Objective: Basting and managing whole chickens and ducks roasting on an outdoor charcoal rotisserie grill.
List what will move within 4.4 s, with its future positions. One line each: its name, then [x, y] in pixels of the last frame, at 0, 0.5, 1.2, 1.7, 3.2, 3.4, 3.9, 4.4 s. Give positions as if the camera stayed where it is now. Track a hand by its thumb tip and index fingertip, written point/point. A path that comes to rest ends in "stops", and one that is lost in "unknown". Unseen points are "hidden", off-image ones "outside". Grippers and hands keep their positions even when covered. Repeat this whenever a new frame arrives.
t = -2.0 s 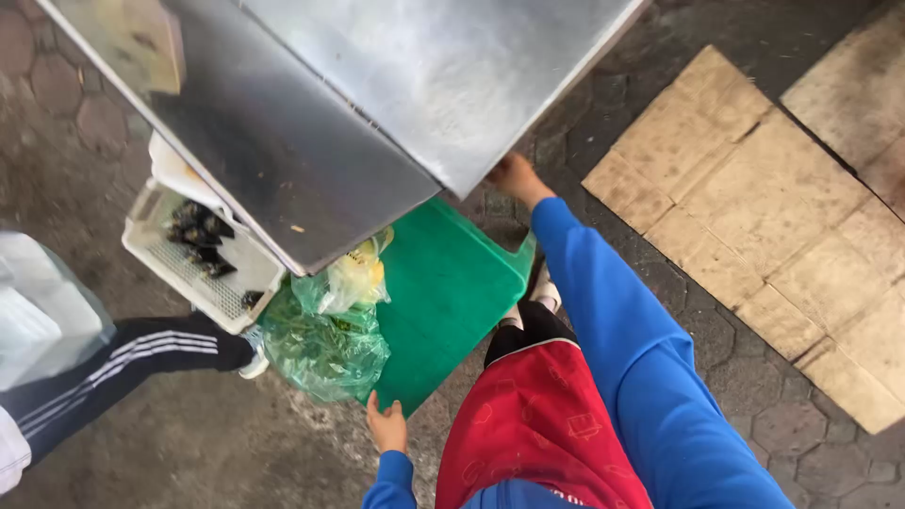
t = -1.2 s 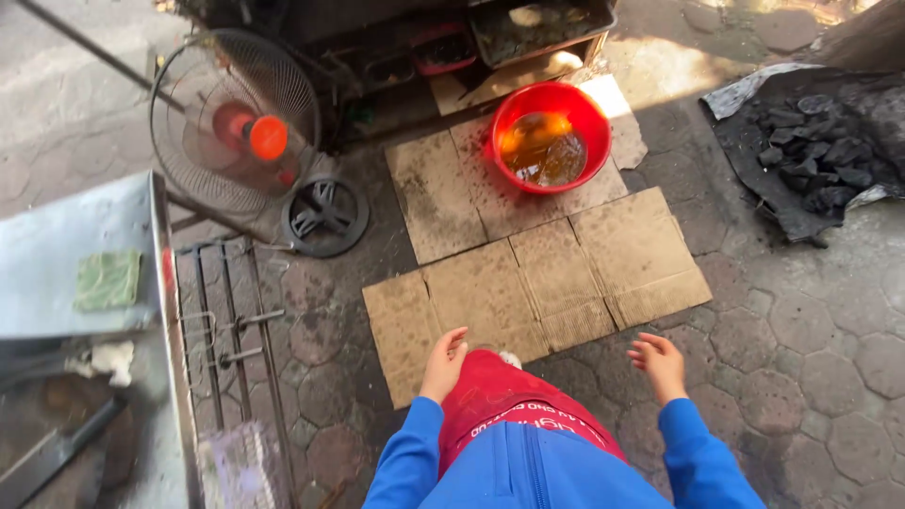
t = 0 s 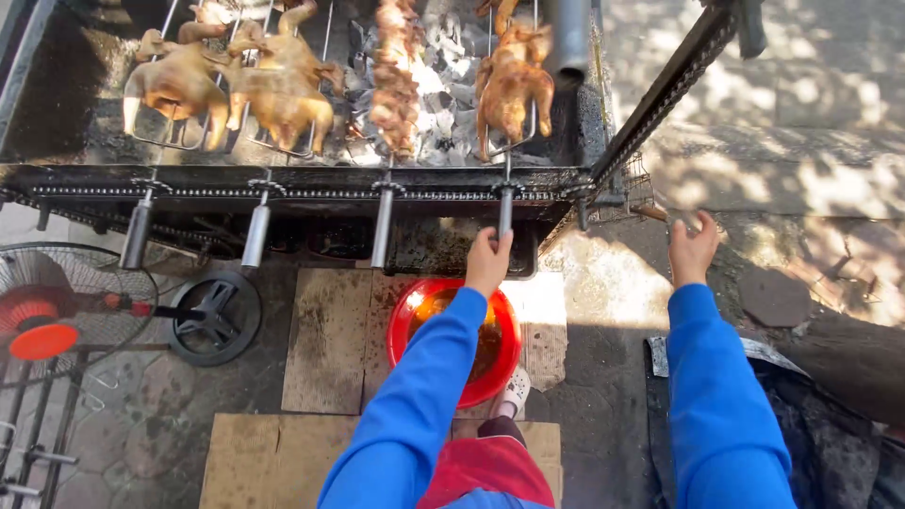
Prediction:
golden roast duck on a metal spit: [512, 82] [518, 59] outside outside [409, 312] [402, 306] [391, 305] [372, 325]
knife with a dark handle: [656, 213] [650, 206] [617, 284] [581, 326] [458, 385] [462, 387] [452, 344] [440, 335]
left hand: [506, 237]/[499, 233] [523, 220]/[507, 223] outside outside [437, 400]/[459, 414] [429, 394]/[449, 407] [410, 387]/[427, 401] [384, 398]/[403, 420]
right hand: [679, 222]/[692, 213] [665, 198]/[665, 197] [622, 341]/[612, 323] [595, 358]/[589, 356] [487, 420]/[481, 398] [496, 429]/[490, 404] [490, 374]/[482, 355] [483, 362]/[472, 349]

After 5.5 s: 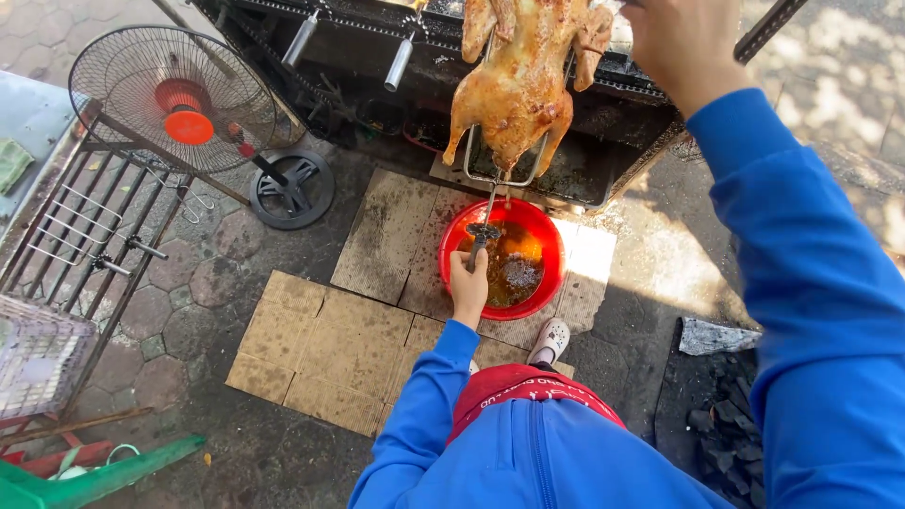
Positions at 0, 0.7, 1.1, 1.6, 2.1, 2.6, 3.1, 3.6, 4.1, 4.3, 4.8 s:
golden roast duck on a metal spit: [523, 78] [537, 93] [543, 92] [543, 100] [538, 100] [543, 99] [544, 94] [524, 82] stops
knife with a dark handle: hidden [604, 91] [546, 112] [544, 162] [544, 165] [576, 158] [585, 166] [607, 116] [631, 63] [645, 32] [600, 44]
left hand: [482, 250]/[474, 261] [505, 257]/[495, 266] [515, 261]/[506, 270] [514, 263]/[507, 273] [510, 262]/[500, 271] [509, 265]/[502, 276] [508, 269]/[504, 279] [487, 273]/[480, 286] [479, 268]/[465, 278] [473, 265]/[468, 274] [470, 267]/[467, 278]

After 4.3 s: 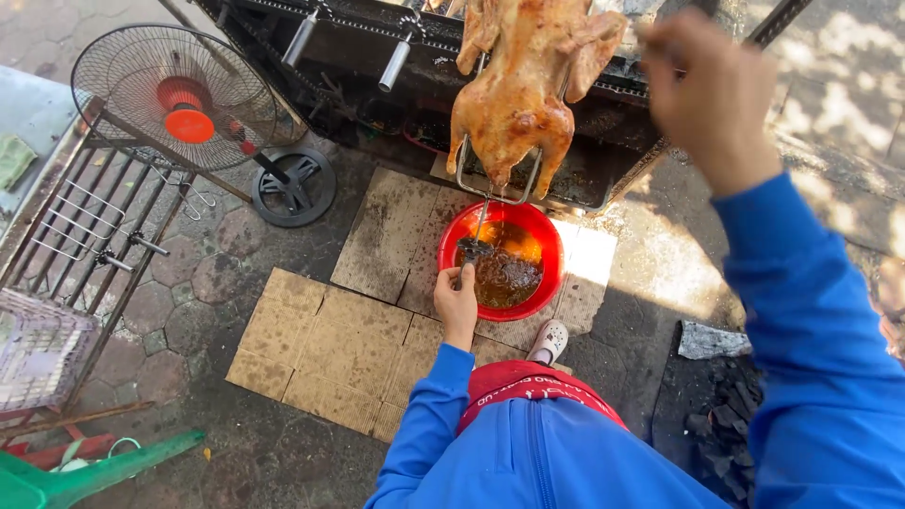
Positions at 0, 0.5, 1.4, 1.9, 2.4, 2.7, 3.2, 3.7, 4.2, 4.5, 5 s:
golden roast duck on a metal spit: [523, 78] [528, 80] [538, 81] [533, 75] [536, 81] [534, 87] [533, 85] [537, 80] [522, 81] [510, 82] [507, 106]
knife with a dark handle: [648, 40] [603, 49] [708, 20] [672, 26] [639, 32] [634, 47] [652, 74] [595, 92] [598, 87] [679, 115] [534, 133]
left hand: [470, 266]/[465, 275] [468, 268]/[464, 279] [467, 268]/[473, 281] [468, 272]/[486, 292] [481, 279]/[493, 307] [483, 277]/[495, 306] [480, 275]/[491, 307] [479, 271]/[491, 302] [454, 266]/[469, 288] [442, 261]/[444, 273] [463, 261]/[455, 269]
right hand: [648, 62]/[642, 53] [669, 64]/[666, 51] [716, 59]/[725, 37] unknown

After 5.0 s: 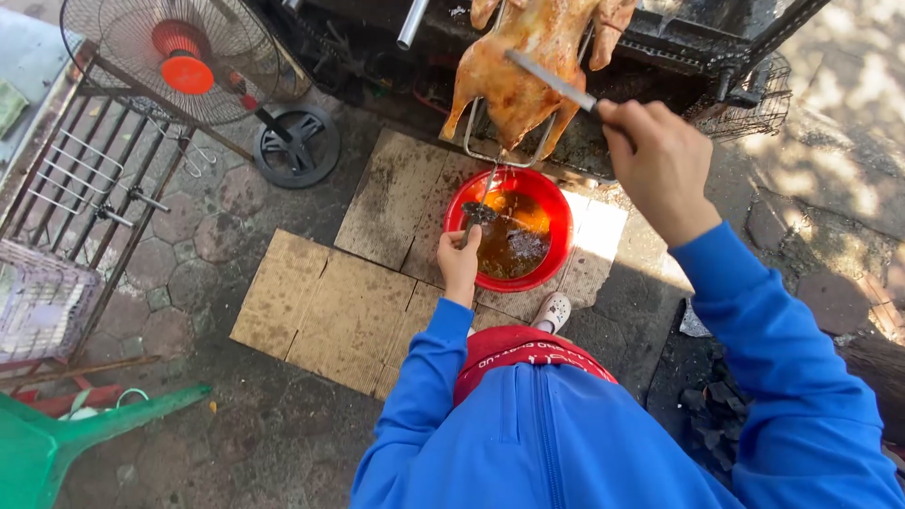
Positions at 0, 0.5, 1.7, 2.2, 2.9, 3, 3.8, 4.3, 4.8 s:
golden roast duck on a metal spit: [530, 59] [533, 68] [579, 52] [566, 46] [542, 48] [542, 44] [557, 53] [570, 56] [566, 54]
knife with a dark handle: [563, 86] [539, 153] [713, 24] [695, 8] [683, 12] [685, 5] [687, 21] [654, 21] [634, 20]
left hand: [476, 227]/[468, 235] [481, 229]/[475, 239] [560, 270]/[546, 280] [544, 257]/[530, 268] [529, 257]/[518, 269] [532, 262]/[521, 274] [539, 272]/[519, 281] [531, 272]/[515, 280] [533, 266]/[516, 275]
right hand: [608, 119]/[611, 111] [580, 170]/[582, 162] [739, 76]/[742, 52] [721, 35]/[720, 12] [709, 36]/[706, 15] [712, 34]/[709, 15] [673, 111]/[687, 70] [651, 117]/[656, 76] [629, 108]/[641, 78]

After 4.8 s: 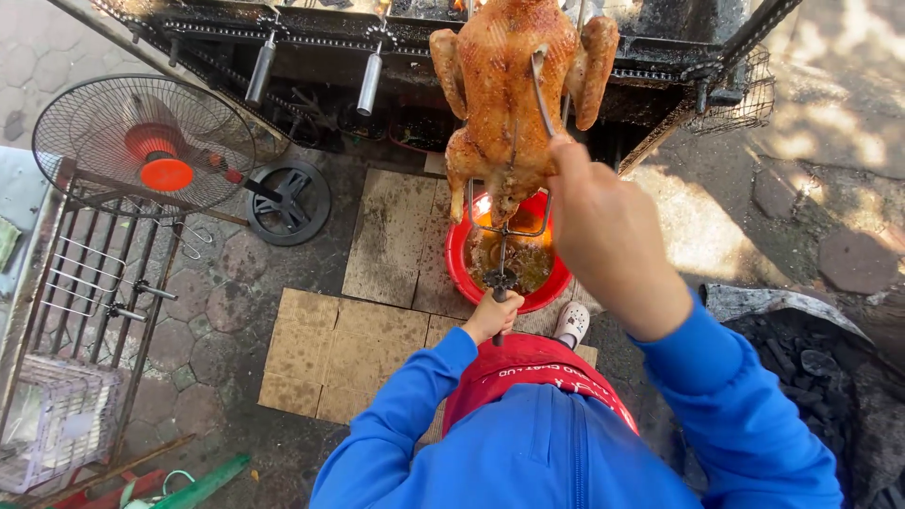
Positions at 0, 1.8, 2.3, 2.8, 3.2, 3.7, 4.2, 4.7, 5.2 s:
golden roast duck on a metal spit: [515, 92] [512, 97] [483, 82] [457, 85] [467, 102] [471, 112] [460, 113] [461, 170] outside
knife with a dark handle: [543, 102] [601, 115] outside [510, 112] [480, 178] [540, 176] [605, 149] [524, 257] [704, 168]
left hand: [523, 299]/[508, 311] [506, 286]/[503, 291] [466, 276]/[455, 280] [448, 271]/[437, 277] [455, 270]/[443, 277] [449, 270]/[441, 279] [435, 270]/[447, 286] [429, 347]/[425, 348] [574, 169]/[564, 185]
right hand: [556, 181]/[562, 151] [636, 162]/[640, 141] [702, 82]/[692, 70] [550, 131]/[543, 123] [534, 207]/[522, 197] [578, 215]/[578, 206] [625, 200]/[634, 183] [534, 269]/[536, 252] [716, 208]/[723, 199]

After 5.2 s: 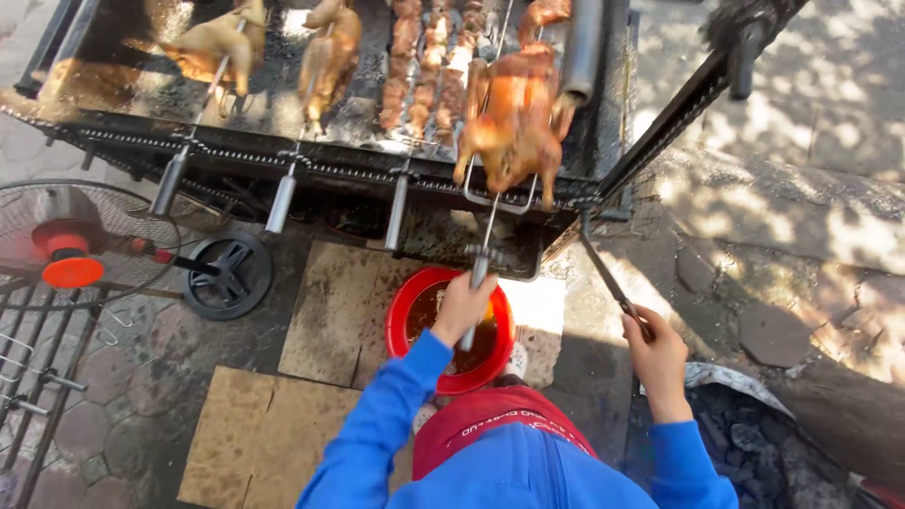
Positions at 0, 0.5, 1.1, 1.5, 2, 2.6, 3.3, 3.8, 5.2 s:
golden roast duck on a metal spit: [515, 113] [525, 84] [528, 200] stops
pale split chicken on a metal spit: [328, 59] [328, 59] [328, 59] [330, 72] [330, 30] [307, 306] [389, 295] [448, 190] [476, 187]
knife with a dark handle: [611, 280] [672, 246] [669, 222] [664, 303] [612, 367] [441, 333] [502, 314] [488, 182] [425, 299]
left hand: [492, 279]/[484, 293] [520, 204]/[509, 215] [415, 242]/[411, 243] [316, 198]/[294, 189] [330, 179]/[320, 181] outside outside [431, 392]/[426, 401] [442, 374]/[439, 380]
right hand: [622, 320]/[629, 309] [680, 280]/[684, 273] [670, 242]/[669, 235] [636, 333]/[635, 328] [579, 390]/[583, 385] [453, 354]/[442, 331] [522, 336]/[518, 312] [514, 207]/[512, 191] [462, 325]/[463, 316]

